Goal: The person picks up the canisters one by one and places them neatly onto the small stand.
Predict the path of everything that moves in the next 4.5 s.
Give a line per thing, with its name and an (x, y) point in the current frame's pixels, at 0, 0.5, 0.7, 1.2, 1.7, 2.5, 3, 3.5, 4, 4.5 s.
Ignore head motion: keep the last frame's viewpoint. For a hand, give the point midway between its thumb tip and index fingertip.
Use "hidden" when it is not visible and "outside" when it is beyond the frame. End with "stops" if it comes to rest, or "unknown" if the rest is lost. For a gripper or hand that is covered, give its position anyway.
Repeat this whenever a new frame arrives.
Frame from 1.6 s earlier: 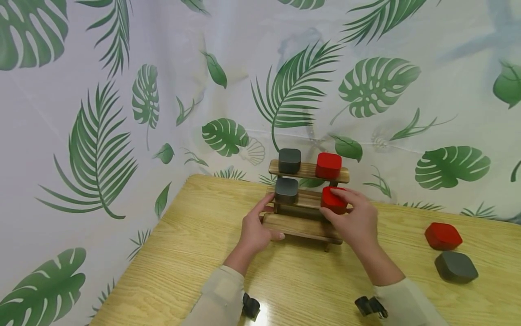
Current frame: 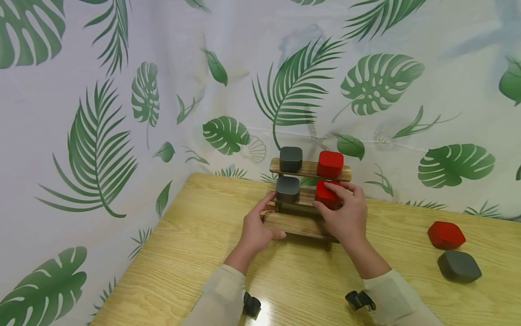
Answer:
right hand: (324, 190) (326, 192) (329, 194) (339, 197) (349, 197) (379, 200) (401, 205) (413, 208) (421, 211) (424, 215)

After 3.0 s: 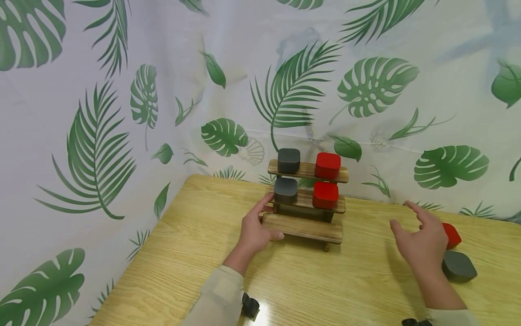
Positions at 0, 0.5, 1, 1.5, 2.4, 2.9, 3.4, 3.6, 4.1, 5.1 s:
red square canister: (449, 235) (449, 235) (449, 235) (449, 235) (436, 229) (435, 227) (433, 226) (433, 225) (432, 224) (424, 224)
right hand: (397, 205) (409, 209) (417, 211) (421, 215) (426, 223) (425, 224) (423, 222) (423, 223) (421, 221) (410, 220)

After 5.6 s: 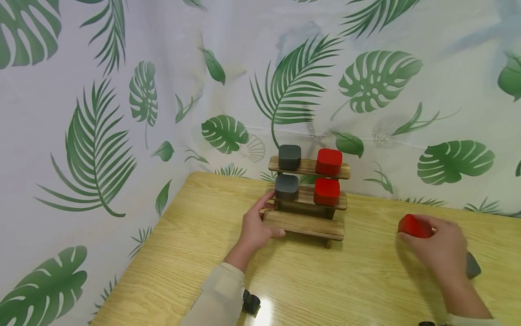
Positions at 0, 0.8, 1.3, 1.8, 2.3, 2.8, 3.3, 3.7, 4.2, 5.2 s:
red square canister: (414, 227) (397, 230) (381, 231) (370, 231) (362, 231) (356, 230) (349, 230) (345, 230) (339, 229) (324, 226)
right hand: (403, 220) (388, 223) (373, 222) (364, 222) (357, 223) (350, 222) (344, 222) (340, 222) (334, 222) (320, 221)

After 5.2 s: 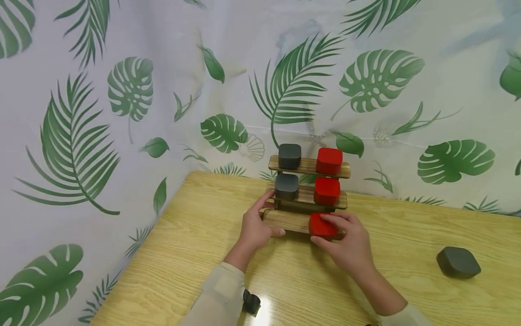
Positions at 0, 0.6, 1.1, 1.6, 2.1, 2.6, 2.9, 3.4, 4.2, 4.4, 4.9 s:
red square canister: (324, 226) (316, 225) (307, 222) (298, 220) (290, 220) (286, 216) stops
right hand: (320, 221) (312, 221) (304, 220) (296, 216) (289, 216) (286, 212) (284, 210) (286, 211) (304, 214) (308, 215) (319, 217)

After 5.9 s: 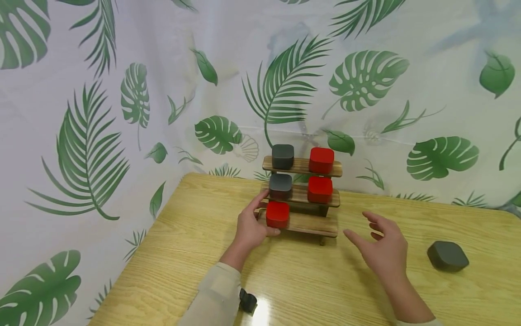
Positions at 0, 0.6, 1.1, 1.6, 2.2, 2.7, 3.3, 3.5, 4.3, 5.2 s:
dark gray square canister: (448, 256) (448, 256) (448, 256) (448, 256) (448, 256) (448, 252) (447, 252) (446, 251) (436, 247) (421, 243)
right hand: (354, 216) (385, 218) (402, 222) (414, 226) (427, 231) (431, 235) (430, 238) (429, 238) (421, 233) (407, 230)

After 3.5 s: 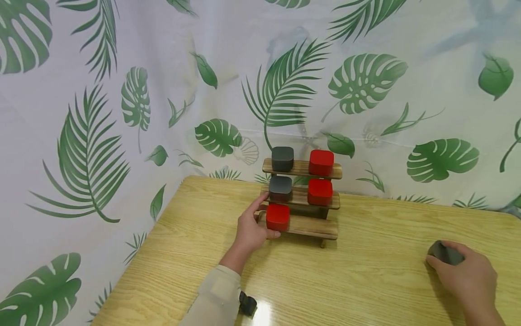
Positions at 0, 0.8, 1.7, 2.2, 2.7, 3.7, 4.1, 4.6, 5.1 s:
dark gray square canister: (446, 254) (436, 249) (419, 245) (406, 242) (393, 240) (364, 240) (354, 238) (344, 235) (335, 233)
right hand: (430, 241) (422, 236) (408, 232) (395, 231) (383, 229) (360, 225) (352, 224) (343, 222) (335, 219)

